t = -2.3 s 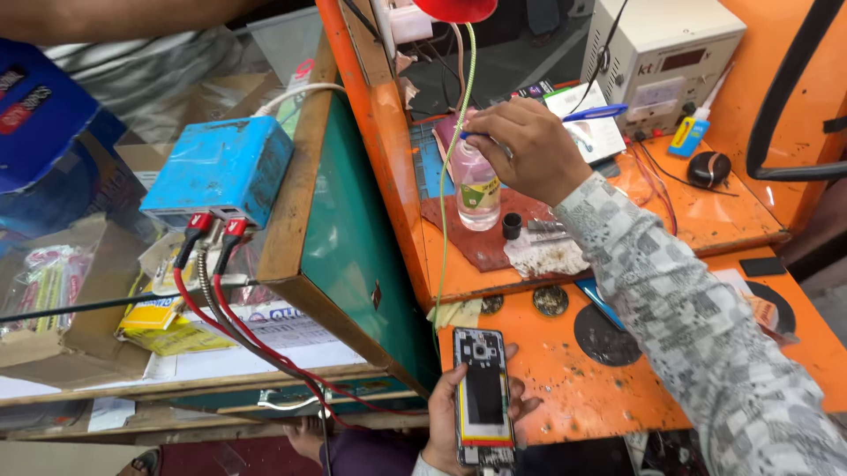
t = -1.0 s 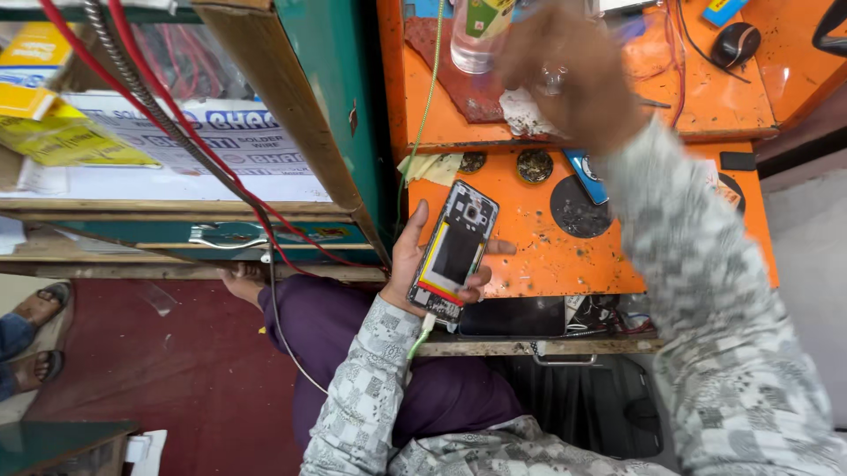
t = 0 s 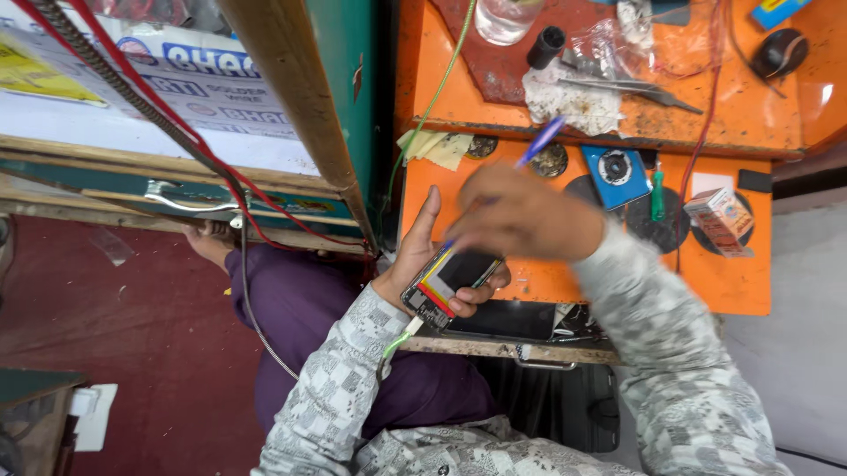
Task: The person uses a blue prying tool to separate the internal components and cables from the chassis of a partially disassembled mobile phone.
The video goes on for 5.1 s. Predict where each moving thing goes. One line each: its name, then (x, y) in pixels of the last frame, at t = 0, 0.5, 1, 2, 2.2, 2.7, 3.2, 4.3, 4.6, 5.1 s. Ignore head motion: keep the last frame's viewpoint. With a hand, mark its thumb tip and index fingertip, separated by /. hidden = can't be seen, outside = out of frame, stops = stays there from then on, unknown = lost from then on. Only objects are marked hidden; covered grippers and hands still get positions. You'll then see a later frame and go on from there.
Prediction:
partially disassembled mobile phone: (454, 278) (462, 273) (457, 263) (451, 274) (458, 267) (452, 272) (455, 276) (452, 276) (451, 278) (466, 259)
blue toothbrush-like tool: (503, 181) (525, 171) (462, 224) (503, 199) (472, 220) (508, 191) (499, 208) (509, 196) (503, 194) (458, 232)
left hand: (426, 189)/(503, 243) (432, 187)/(501, 256) (428, 180)/(502, 229) (429, 188)/(495, 238) (429, 192)/(485, 225) (430, 186)/(487, 251) (432, 189)/(498, 245) (435, 190)/(492, 249) (432, 192)/(491, 252) (444, 188)/(485, 216)
right hand: (465, 251)/(452, 240) (470, 233)/(460, 217) (437, 302)/(427, 291) (452, 263)/(446, 251) (434, 296)/(431, 284) (454, 258)/(446, 245) (450, 275)/(441, 264) (452, 264)/(447, 249) (454, 262)/(444, 250) (422, 323)/(421, 297)

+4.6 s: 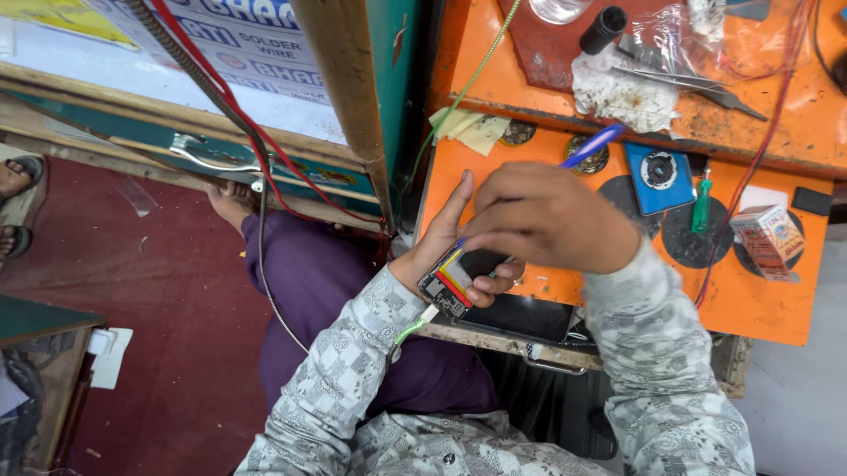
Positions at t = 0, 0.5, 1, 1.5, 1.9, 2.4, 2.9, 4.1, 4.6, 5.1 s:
partially disassembled mobile phone: (471, 266) (485, 248) (468, 261) (465, 266) (467, 264) (470, 265) (473, 259) (470, 266) (471, 259) (473, 257)
blue toothbrush-like tool: (540, 182) (487, 217) (506, 193) (545, 189) (542, 180) (547, 183) (517, 211) (530, 197) (525, 208) (510, 220)
left hand: (461, 174)/(516, 242) (471, 171)/(510, 206) (476, 189)/(507, 218) (484, 197)/(513, 239) (482, 196)/(506, 241) (487, 196)/(515, 241) (486, 191)/(514, 237) (488, 195)/(514, 236) (483, 193)/(519, 226) (484, 201)/(514, 242)
right hand: (479, 249)/(470, 235) (438, 308)/(440, 282) (466, 280)/(447, 263) (479, 260)/(467, 248) (468, 249)/(463, 231) (469, 258)/(464, 238) (454, 290)/(450, 272) (475, 277)/(455, 263) (466, 285)/(457, 270) (460, 313)/(442, 287)

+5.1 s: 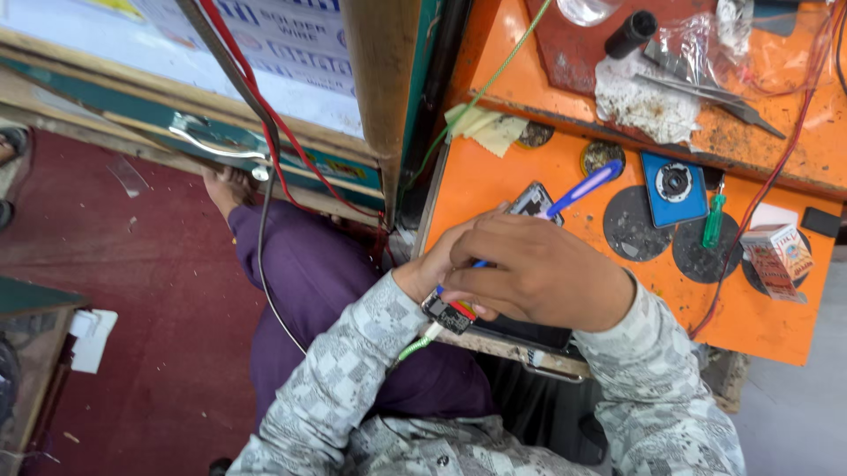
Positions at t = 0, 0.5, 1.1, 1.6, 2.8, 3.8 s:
blue toothbrush-like tool: (532, 225) (571, 203) (540, 225) (591, 201) (590, 188) (611, 163)
left hand: (500, 203)/(529, 247) (499, 199)/(535, 244) (492, 204)/(530, 240) (502, 190)/(524, 246) (487, 200)/(520, 251) (475, 191)/(524, 236)
right hand: (474, 317)/(457, 289) (490, 298)/(479, 266) (477, 314)/(460, 295) (508, 264)/(493, 241) (518, 248)/(497, 223) (520, 197)/(518, 184)

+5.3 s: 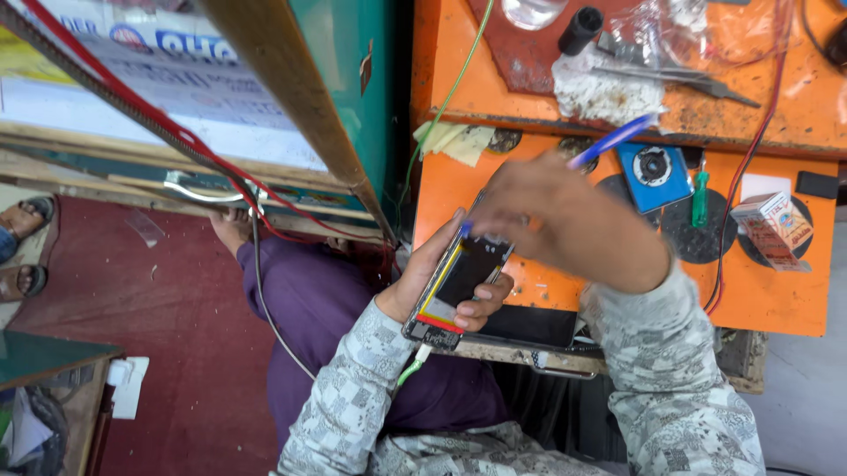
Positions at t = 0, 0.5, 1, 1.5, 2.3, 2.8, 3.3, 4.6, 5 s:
partially disassembled mobile phone: (463, 275) (466, 271) (463, 272) (480, 271) (478, 281) (480, 272) (476, 272) (478, 287) (482, 288)
blue toothbrush-like tool: (561, 171) (603, 150) (617, 129) outside outside outside hidden (602, 215) (604, 224)
left hand: (458, 207)/(525, 253) (455, 213)/(531, 251) (447, 212)/(527, 249) (465, 202)/(549, 248) (464, 215)/(550, 258) (467, 209)/(552, 254) (453, 212)/(538, 224) (441, 222)/(515, 245) (444, 224)/(520, 251)
right hand: (487, 239)/(480, 230) (512, 161)/(515, 143) (567, 116)/(576, 104) outside outside outside outside (514, 225)/(520, 208) (522, 226)/(527, 210)

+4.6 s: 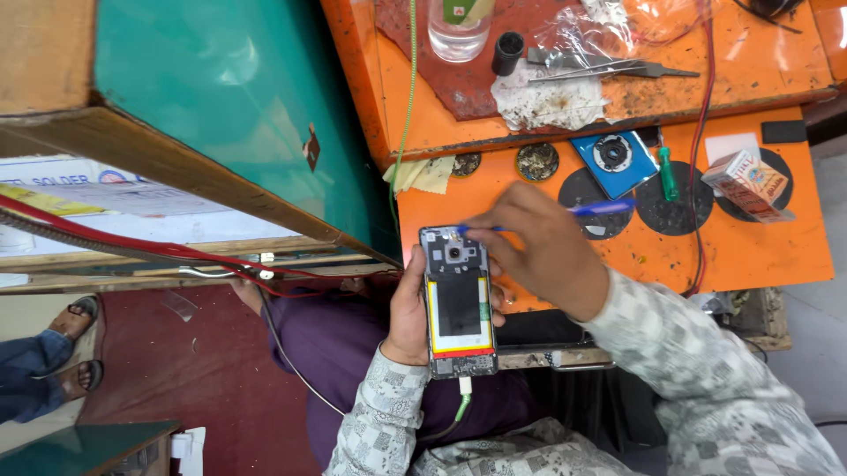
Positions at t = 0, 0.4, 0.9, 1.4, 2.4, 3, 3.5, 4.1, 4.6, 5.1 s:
partially disassembled mobile phone: (458, 301) (462, 302) (459, 299) (452, 294) (452, 303) (449, 304) (445, 284) (439, 278) stops
blue toothbrush-like tool: (549, 217) (552, 225) (565, 233) (558, 246) (537, 311) (536, 285) (528, 333) (535, 334) (516, 332) (489, 330)
left hand: (413, 248)/(484, 256) (416, 249)/(491, 261) (416, 245)/(494, 253) (421, 235)/(484, 237) (456, 270)/(480, 254) (452, 267)/(478, 246) (442, 255)/(473, 238) (428, 248)/(471, 225) (423, 244)/(471, 226) (420, 241)/(468, 224)
right hand: (473, 240)/(474, 225) (479, 241)/(480, 225) (503, 237)/(505, 224) (506, 261)/(503, 254) (493, 355)/(478, 344) (488, 318)/(485, 309) (483, 376)/(479, 360) (472, 356)/(464, 341) (458, 363)/(450, 350) (429, 374)/(419, 360)

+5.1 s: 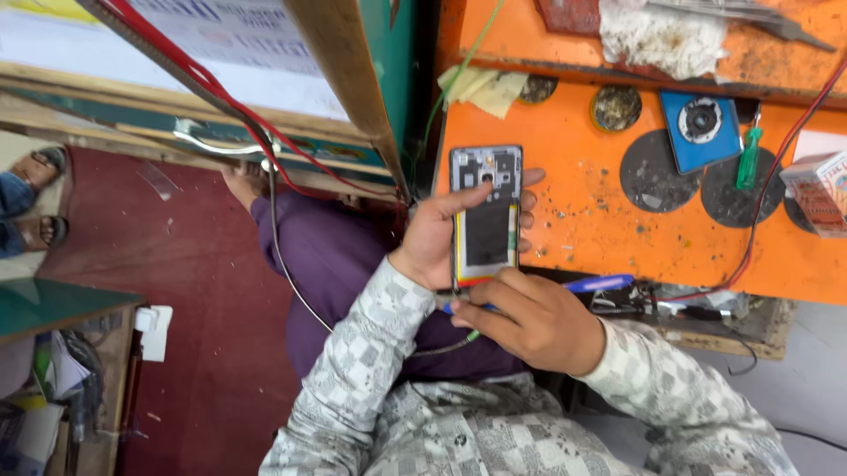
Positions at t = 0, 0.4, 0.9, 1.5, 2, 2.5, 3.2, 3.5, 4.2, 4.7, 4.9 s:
partially disassembled mobile phone: (486, 222) (489, 233) (487, 239) (484, 258) (478, 263) (485, 251) (472, 264) (470, 263) (471, 266) (494, 225) (474, 254)
blue toothbrush-like tool: (540, 294) (550, 272) (547, 212) (524, 154) (533, 143) (515, 191) (537, 145) (532, 150) (525, 162) (489, 229) (520, 172)
left hand: (483, 182)/(537, 176) (415, 149)/(529, 157) (418, 156)/(519, 161) (429, 147)/(536, 185) (420, 154)/(524, 206) (422, 155)/(516, 165) (414, 148)/(520, 205) (420, 138)/(512, 187) (467, 168)/(500, 213) (478, 156)/(533, 191) (466, 151)/(518, 182)
right hand: (461, 324)/(457, 307) (475, 303)/(464, 285) (497, 282)/(469, 274) (494, 263)/(466, 260) (493, 250)/(465, 242) (504, 272)/(465, 270) (488, 250)/(463, 240) (493, 256)/(461, 246) (496, 265)/(462, 258) (469, 306)/(445, 309) (485, 272)/(455, 266)

